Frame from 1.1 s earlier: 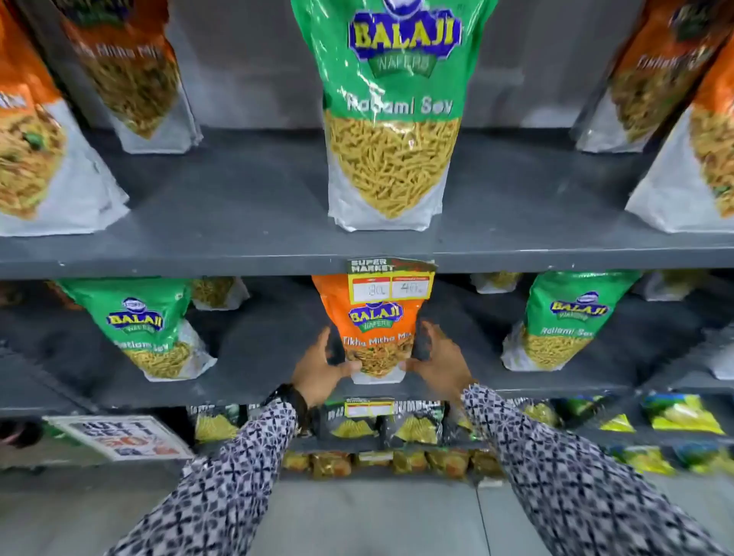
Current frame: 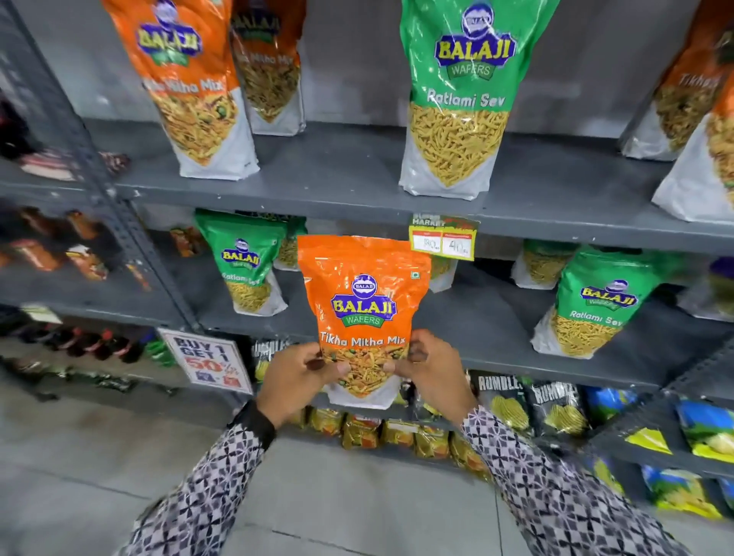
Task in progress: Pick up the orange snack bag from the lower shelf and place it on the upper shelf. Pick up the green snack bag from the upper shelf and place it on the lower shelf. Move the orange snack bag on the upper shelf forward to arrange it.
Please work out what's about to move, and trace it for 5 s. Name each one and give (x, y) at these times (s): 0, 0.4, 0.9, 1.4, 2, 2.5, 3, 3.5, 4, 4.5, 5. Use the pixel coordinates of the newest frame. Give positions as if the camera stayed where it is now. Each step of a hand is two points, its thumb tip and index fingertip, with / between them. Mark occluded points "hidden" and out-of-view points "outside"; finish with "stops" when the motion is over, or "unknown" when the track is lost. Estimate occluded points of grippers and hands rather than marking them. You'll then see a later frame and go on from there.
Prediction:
orange Balaji Tikha Mitha Mix bag: (364, 321) (339, 196) (320, 81) stops
green Balaji Ratlami Sev bag: (468, 83) (468, 83) (468, 83) (468, 83) (466, 85) (488, 99) (430, 276) (418, 286) (420, 288) (419, 274) (419, 274)
left hand: (351, 362)/(343, 358) (317, 264)/(319, 248) (313, 126)/(310, 123) (312, 118)/(290, 98) (445, 143)/(421, 103) (454, 182)/(430, 123) (415, 322)/(391, 282) (404, 319)/(392, 288) (405, 316)/(391, 288) (372, 265)/(370, 247) (328, 141)/(297, 115)
right hand: (382, 367)/(399, 352) (374, 264)/(392, 238) (351, 120)/(359, 112) (369, 135)/(379, 96) (474, 153)/(494, 119) (496, 192)/(520, 152) (440, 334)/(456, 308) (429, 324)/(445, 303) (428, 321)/(445, 304) (418, 285)/(427, 268) (346, 158)/(372, 119)

